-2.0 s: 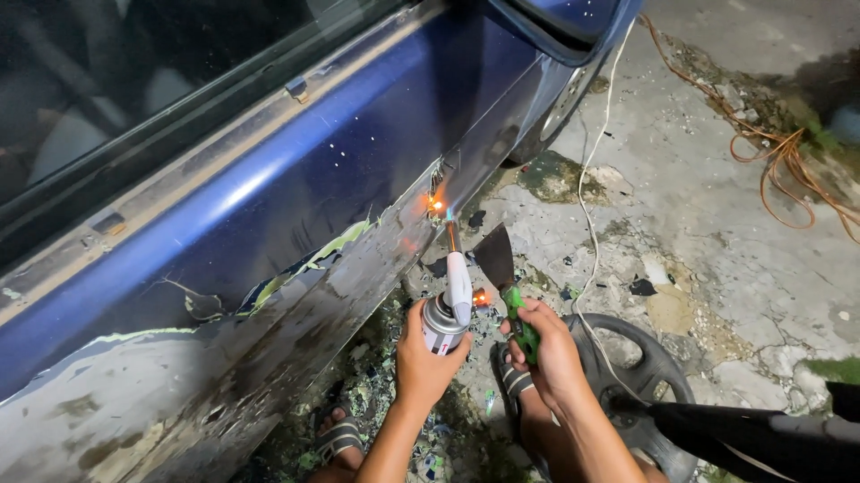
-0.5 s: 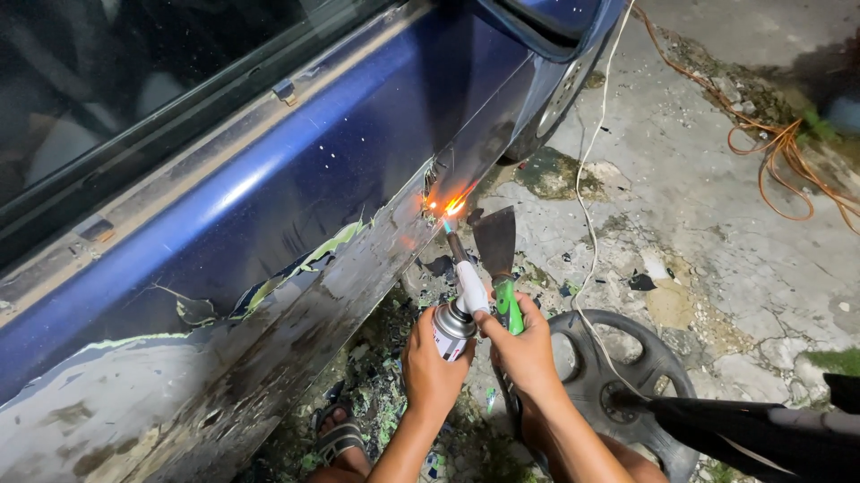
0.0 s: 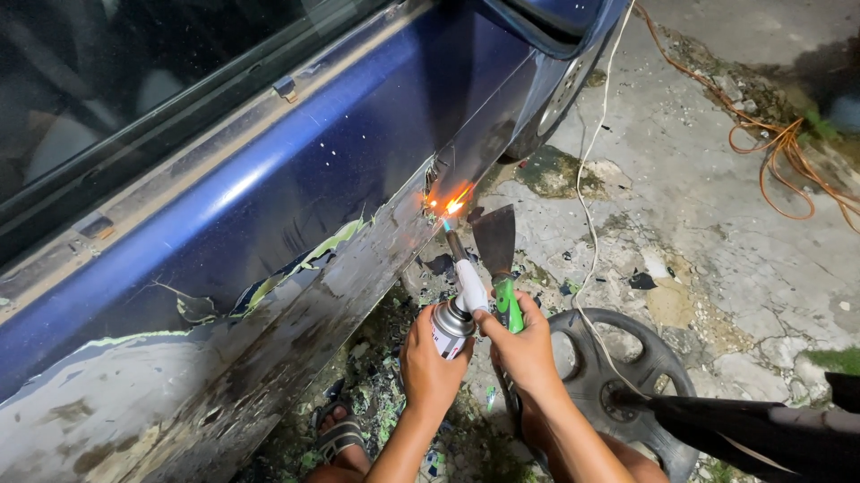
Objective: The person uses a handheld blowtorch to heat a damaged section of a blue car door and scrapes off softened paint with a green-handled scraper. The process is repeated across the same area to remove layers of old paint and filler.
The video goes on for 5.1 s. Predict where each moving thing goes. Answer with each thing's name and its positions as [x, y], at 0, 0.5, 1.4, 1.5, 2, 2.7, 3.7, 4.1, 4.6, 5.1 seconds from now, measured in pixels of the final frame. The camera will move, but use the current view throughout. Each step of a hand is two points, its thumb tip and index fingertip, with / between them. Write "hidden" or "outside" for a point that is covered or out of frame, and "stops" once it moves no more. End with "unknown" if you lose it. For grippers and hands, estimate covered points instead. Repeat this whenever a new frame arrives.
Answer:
left hand: [471, 341]/[434, 306] [469, 341]/[432, 307] [468, 341]/[434, 307] [468, 341]/[434, 307] [466, 340]/[430, 306] [467, 339]/[431, 305] [463, 341]/[422, 305] [462, 341]/[420, 305] stops
right hand: [480, 313]/[490, 300] [480, 313]/[488, 298] [480, 314]/[487, 298] [479, 314]/[488, 302] [502, 292]/[506, 307] [515, 289]/[514, 309] [513, 291]/[513, 306] stops

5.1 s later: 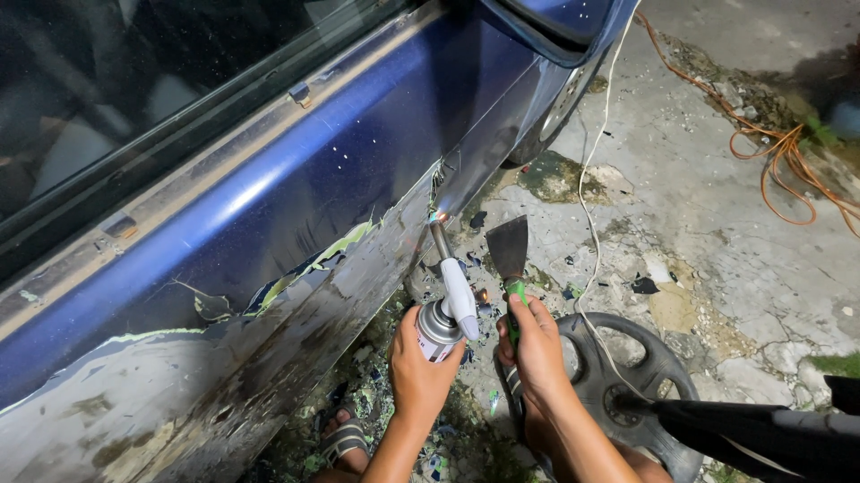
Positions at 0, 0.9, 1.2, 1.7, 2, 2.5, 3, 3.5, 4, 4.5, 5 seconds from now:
butane blowtorch with gas canister: [449, 303] [452, 298] [457, 292] [458, 286] [460, 282] [461, 281] [462, 282] [461, 286] [461, 287] [453, 296] [455, 292]
green-handled scraper: [513, 283] [517, 282] [520, 281] [523, 282] [525, 283] [525, 282] [527, 281] [533, 280] stops
left hand: [461, 342]/[418, 308] [464, 339]/[422, 304] [471, 331]/[428, 297] [473, 323]/[430, 291] [472, 320]/[431, 288] [474, 321]/[432, 288] [475, 321]/[434, 289] [473, 323]/[434, 291] [474, 325]/[435, 293] [466, 336]/[425, 301] [468, 333]/[428, 297]
right hand: [512, 297]/[512, 308] [516, 297]/[514, 309] [518, 298]/[518, 309] [522, 298]/[520, 311] [524, 298]/[522, 310] [524, 298]/[522, 309] [525, 298]/[524, 309] [529, 297]/[529, 308] stops

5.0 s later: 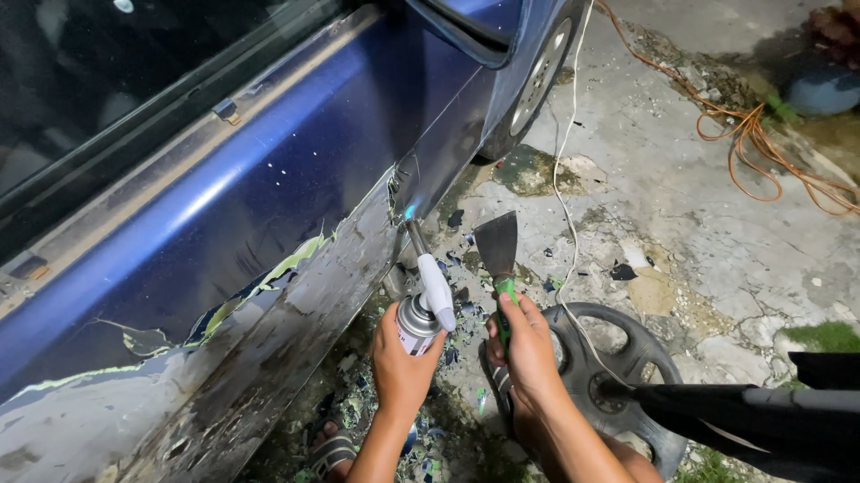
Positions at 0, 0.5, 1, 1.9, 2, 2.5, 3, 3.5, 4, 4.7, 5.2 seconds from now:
butane blowtorch with gas canister: [426, 297] [436, 289] [429, 295] [426, 284] [428, 282] [437, 276] [438, 276] [436, 280] [405, 308] [384, 320] [382, 321]
green-handled scraper: [504, 279] [506, 279] [504, 279] [502, 281] [505, 282] [512, 281] [512, 282] [511, 281] [465, 278] [427, 283] [415, 278]
left hand: [442, 336]/[399, 304] [452, 326]/[408, 297] [444, 335]/[400, 303] [444, 323]/[399, 291] [446, 319]/[399, 287] [453, 312]/[408, 282] [454, 311]/[410, 282] [453, 318]/[409, 286] [432, 351]/[380, 319] [411, 362]/[363, 330] [403, 367]/[358, 330]
right hand: [501, 296]/[501, 309] [505, 295]/[505, 308] [502, 297]/[501, 307] [500, 299]/[501, 312] [503, 299]/[504, 312] [509, 299]/[512, 313] [510, 299]/[513, 313] [509, 298]/[514, 313] [480, 301]/[459, 300] [433, 306]/[428, 296] [421, 303]/[418, 293]

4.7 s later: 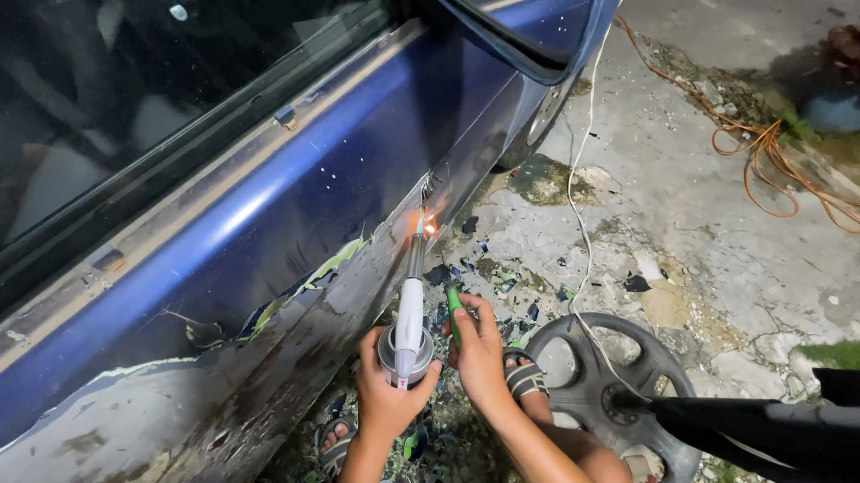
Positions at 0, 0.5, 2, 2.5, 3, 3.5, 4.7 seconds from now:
green-handled scraper: [451, 288] [440, 283] [439, 283] [436, 290] [439, 274] [445, 264] [485, 275]
right hand: [458, 311]/[452, 301] [446, 308]/[443, 298] [444, 315]/[443, 301] [441, 318]/[440, 307] [442, 298]/[442, 290] [446, 287]/[448, 283] [491, 299]/[487, 296]

